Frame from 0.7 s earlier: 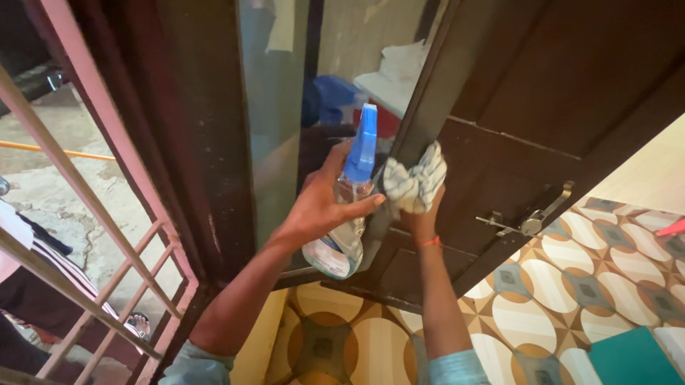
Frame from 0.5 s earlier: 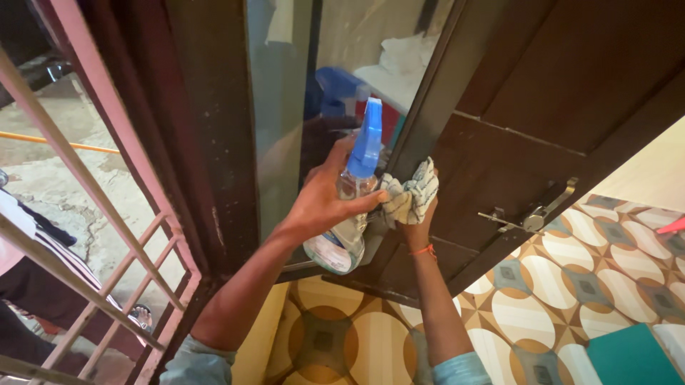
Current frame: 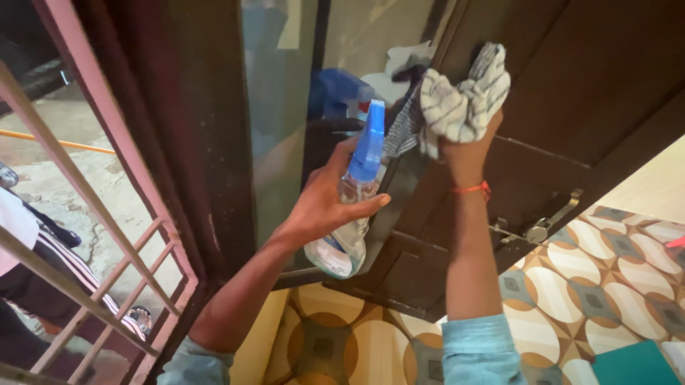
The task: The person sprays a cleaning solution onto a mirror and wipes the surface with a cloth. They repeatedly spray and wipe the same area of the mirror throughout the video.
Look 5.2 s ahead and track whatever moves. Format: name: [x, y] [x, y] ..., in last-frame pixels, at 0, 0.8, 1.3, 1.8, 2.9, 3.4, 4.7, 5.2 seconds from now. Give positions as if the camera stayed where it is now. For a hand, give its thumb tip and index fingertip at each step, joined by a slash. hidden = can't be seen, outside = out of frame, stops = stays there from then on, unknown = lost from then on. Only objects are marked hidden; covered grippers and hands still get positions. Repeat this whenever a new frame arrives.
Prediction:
white striped cloth: [462, 102] [435, 145] [438, 154] [431, 167] [436, 160] [416, 195] [422, 201] [472, 107]
right hand: [448, 103]/[466, 87] [426, 146]/[442, 129] [426, 156]/[447, 139] [418, 168]/[441, 146] [422, 161]/[452, 141] [401, 192]/[422, 172] [410, 192]/[439, 172] [452, 112]/[479, 88]

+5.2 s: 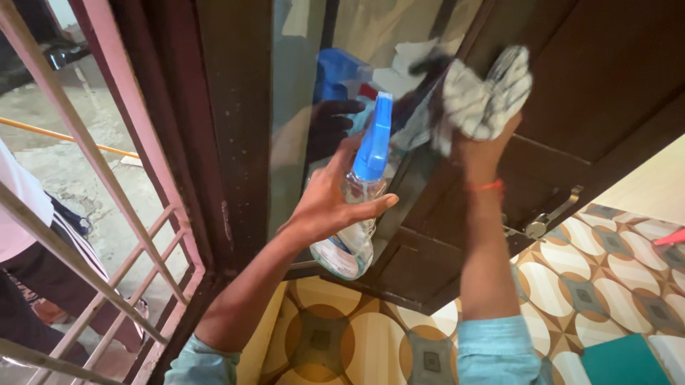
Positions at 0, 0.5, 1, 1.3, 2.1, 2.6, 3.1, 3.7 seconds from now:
clear spray bottle with blue nozzle: [363, 189] [364, 190] [359, 189] [347, 184] [338, 185] [328, 189] [322, 186] [305, 196]
white striped cloth: [484, 98] [465, 142] [425, 194] [451, 120] [416, 149] [388, 179] [416, 115] [359, 173]
left hand: [394, 201]/[369, 127] [393, 201]/[371, 135] [389, 199]/[368, 133] [379, 193]/[352, 125] [371, 195]/[342, 125] [358, 197]/[327, 130] [352, 198]/[323, 127] [335, 205]/[312, 148]
right hand: [463, 104]/[492, 79] [446, 145]/[480, 126] [431, 173]/[446, 157] [440, 115]/[468, 92] [396, 146]/[424, 114] [373, 173]/[378, 142] [396, 104]/[431, 67] [322, 188]/[322, 160]

